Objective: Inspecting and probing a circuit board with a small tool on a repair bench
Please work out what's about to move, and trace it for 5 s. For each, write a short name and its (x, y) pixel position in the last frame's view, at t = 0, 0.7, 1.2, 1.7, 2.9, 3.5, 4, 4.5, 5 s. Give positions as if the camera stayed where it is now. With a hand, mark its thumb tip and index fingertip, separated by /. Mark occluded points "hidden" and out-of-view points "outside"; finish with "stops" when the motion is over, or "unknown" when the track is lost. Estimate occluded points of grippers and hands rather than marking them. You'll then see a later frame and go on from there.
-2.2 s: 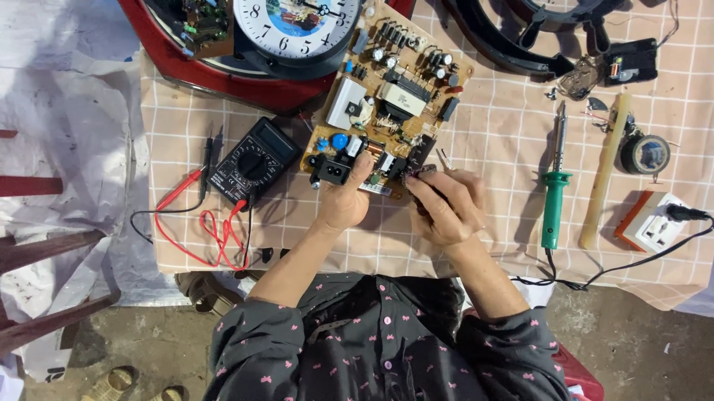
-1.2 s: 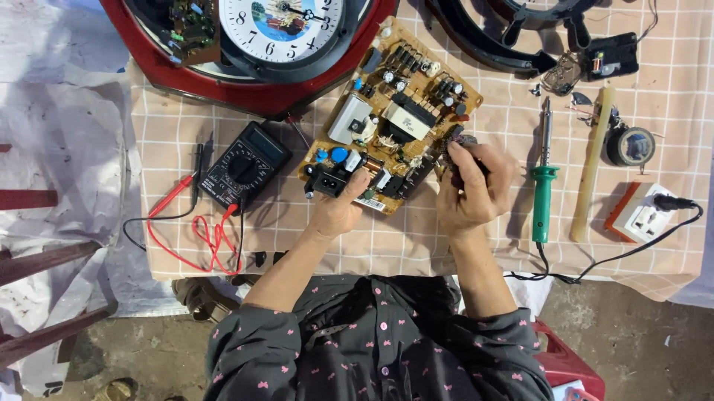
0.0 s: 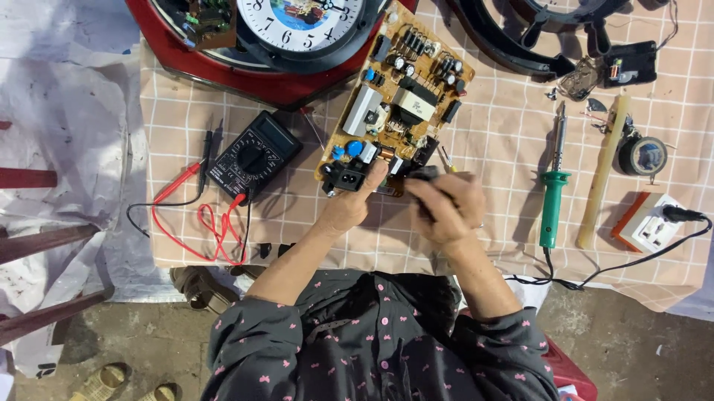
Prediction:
yellow-brown circuit board: (396, 102) (424, 127) (427, 128) (427, 131) (395, 160) (403, 174) (412, 175) (408, 167) (408, 161)
dark crumpled rag: (425, 185) (474, 161) (473, 159) (479, 163) (537, 188) (549, 174) (554, 155) (548, 158) (531, 168)
left hand: (363, 191)/(384, 171) (412, 193)/(415, 178) (415, 191)/(418, 175) (413, 188)/(414, 171) (347, 192)/(347, 178) (354, 191)/(354, 183) (368, 193)/(367, 169) (366, 190)/(364, 171) (374, 178)/(375, 164)
right hand: (423, 185)/(421, 190) (472, 152)/(462, 145) (468, 149)/(459, 142) (473, 152)/(466, 142) (516, 177)/(525, 167) (527, 161)/(538, 153) (522, 144)/(540, 138) (541, 138)/(549, 130) (508, 161)/(520, 154)

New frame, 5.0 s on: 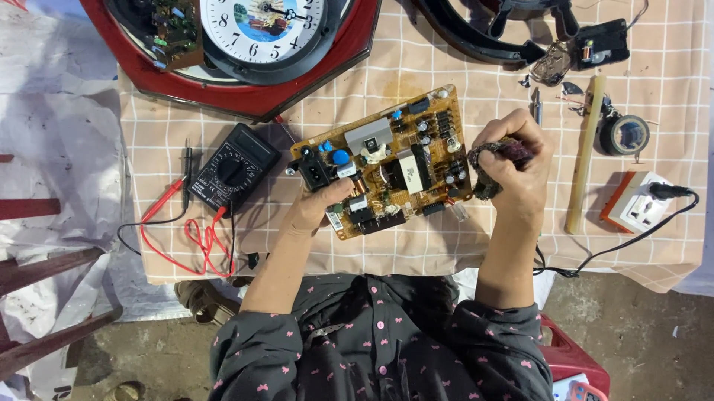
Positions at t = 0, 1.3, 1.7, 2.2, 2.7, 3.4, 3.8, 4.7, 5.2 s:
yellow-brown circuit board: (385, 164) (366, 125) (366, 125) (361, 107) (352, 100) (357, 100) (354, 99) (345, 101) (347, 102)
dark crumpled rag: (499, 162) (481, 157) (484, 152) (456, 165) (418, 177) (383, 222) (355, 217) (378, 223) (390, 219)
left hand: (353, 183)/(353, 169) (329, 185)/(334, 168) (318, 179)/(333, 157) (294, 168)/(324, 139) (327, 172)/(332, 136) (320, 176)/(343, 130) (302, 180)/(340, 131) (289, 197)/(332, 148) (288, 206)/(327, 165)
right hand: (476, 156)/(488, 148) (469, 141)/(478, 132) (474, 136)/(483, 123) (438, 151)/(448, 139) (391, 182)/(399, 167) (363, 220)/(380, 203) (344, 200)/(349, 199) (378, 201)/(374, 199) (387, 202)/(383, 197)

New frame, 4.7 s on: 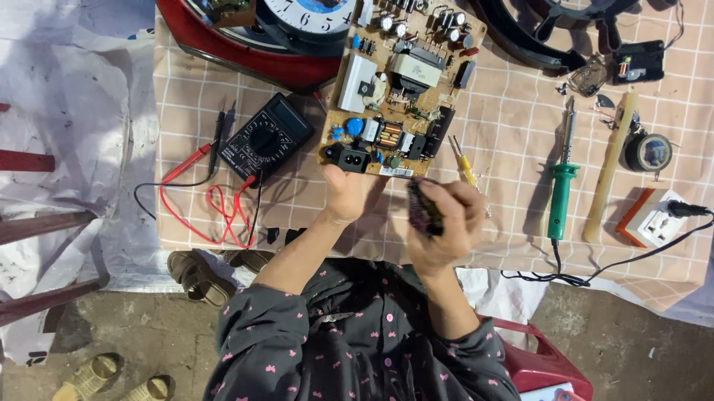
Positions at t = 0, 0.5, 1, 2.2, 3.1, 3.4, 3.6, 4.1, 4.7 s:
yellow-brown circuit board: (402, 84) (404, 85) (411, 95) (417, 100) (429, 100) (404, 115) (380, 98) (371, 96) (380, 94)
dark crumpled rag: (424, 208) (432, 207) (448, 199) (445, 193) (499, 164) (503, 150) (489, 191) (451, 199) (470, 189)
left hand: (332, 174)/(379, 130) (328, 183)/(373, 147) (348, 188)/(343, 194) (389, 203)/(395, 195) (373, 140)/(397, 107) (402, 135)/(396, 119) (393, 143)/(385, 126) (401, 157)/(382, 120) (411, 162)/(396, 125)
right hand: (425, 187)/(424, 183) (430, 190)/(428, 184) (443, 186)/(446, 175) (433, 176)/(451, 164) (483, 150)/(495, 140) (488, 131)/(497, 113) (464, 168)/(478, 160) (425, 176)/(436, 174) (448, 168)/(462, 159)

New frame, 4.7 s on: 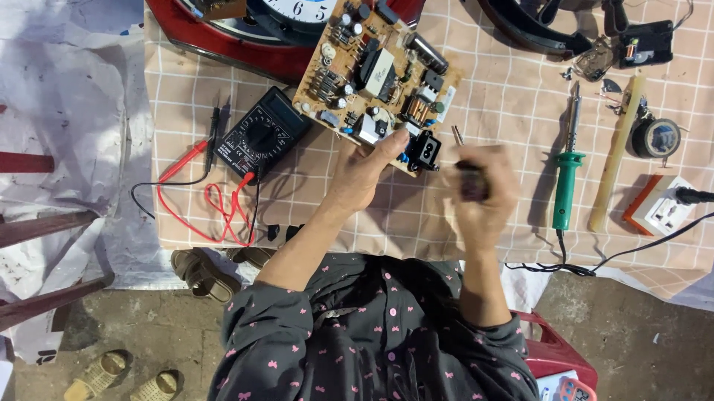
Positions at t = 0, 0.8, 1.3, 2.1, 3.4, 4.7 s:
yellow-brown circuit board: (377, 85) (370, 74) (367, 78) (370, 102) (371, 87) (374, 85)
dark crumpled rag: (472, 182) (501, 126) stops
yellow and clear screwdriver: hidden (473, 166) (533, 214) (508, 222) (487, 187) (482, 176)
left hand: (411, 154)/(395, 116) (394, 132)/(386, 113) (396, 152)/(383, 136) (355, 180)/(402, 172) (407, 157)/(407, 153) (407, 154)/(409, 150)
right hand: (449, 160)/(463, 150) (485, 198)/(509, 179) (571, 240)/(574, 230) (543, 259)/(558, 241) (512, 221)/(518, 189) (508, 189)/(508, 177)

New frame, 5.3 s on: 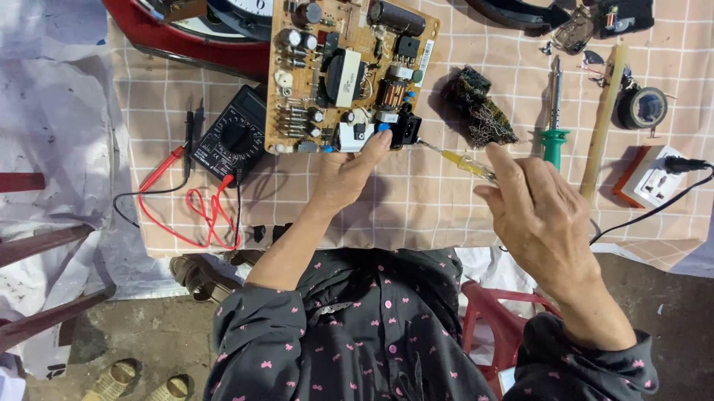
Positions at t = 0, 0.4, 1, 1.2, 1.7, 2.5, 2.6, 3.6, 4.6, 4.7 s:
yellow-brown circuit board: (349, 76) (350, 82) (339, 76) (353, 81) (347, 66) (361, 85) (357, 84) (372, 78) (356, 78) (351, 73)
yellow and clear screwdriver: (466, 165) (462, 156) (461, 160) (463, 160) (461, 166) (445, 136) (426, 122) hidden hidden hidden
left hand: (385, 144)/(389, 135) (387, 157)/(389, 141) (390, 145)/(383, 125) (393, 154)/(387, 138) (382, 140)/(377, 130) (407, 160)/(401, 142) (407, 162)/(401, 144) (394, 149)/(391, 133) (392, 139)/(388, 133) (394, 138)/(388, 127)
right hand: (475, 180)/(492, 153) (479, 158)/(493, 160) (471, 173)/(484, 152) (474, 166)/(488, 164) (485, 173)/(482, 176) (452, 151)/(452, 153) (437, 134)/(440, 121) (423, 165)/(424, 173) (423, 160)/(432, 157) (430, 157)/(435, 149)

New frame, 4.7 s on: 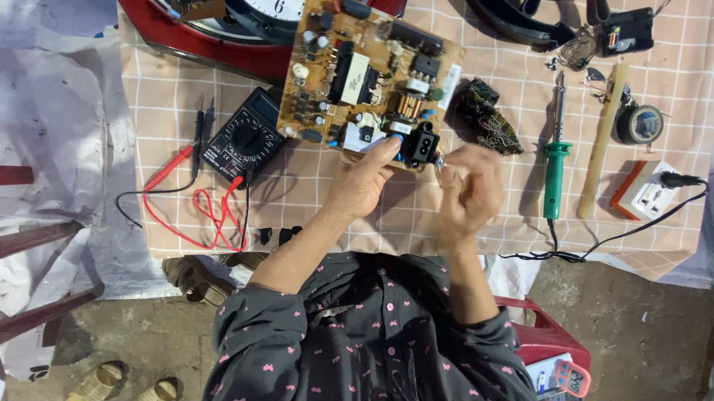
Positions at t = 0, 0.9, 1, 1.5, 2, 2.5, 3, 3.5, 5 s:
yellow-brown circuit board: (370, 82) (348, 97) (348, 97) (349, 95) (386, 114) (387, 115) (373, 103) (352, 87) (375, 102)
yellow and clear screwdriver: hidden (491, 180) (486, 178) (479, 176) (494, 175) (483, 169) (478, 166) (475, 155) (476, 155)
left hand: (409, 147)/(404, 136) (374, 163)/(393, 146) (369, 160)/(390, 143) (363, 167)/(395, 149) (400, 175)/(413, 158) (384, 173)/(408, 155) (367, 171)/(403, 150) (391, 153)/(396, 139) (381, 158)/(401, 146)
right hand: (445, 167)/(449, 158) (512, 203)/(510, 188) (507, 201)/(505, 188) (502, 194)/(501, 183) (522, 197)/(524, 168) (492, 174)/(493, 191) (503, 170)/(503, 180) (498, 158)/(489, 156) (494, 151)/(492, 151)

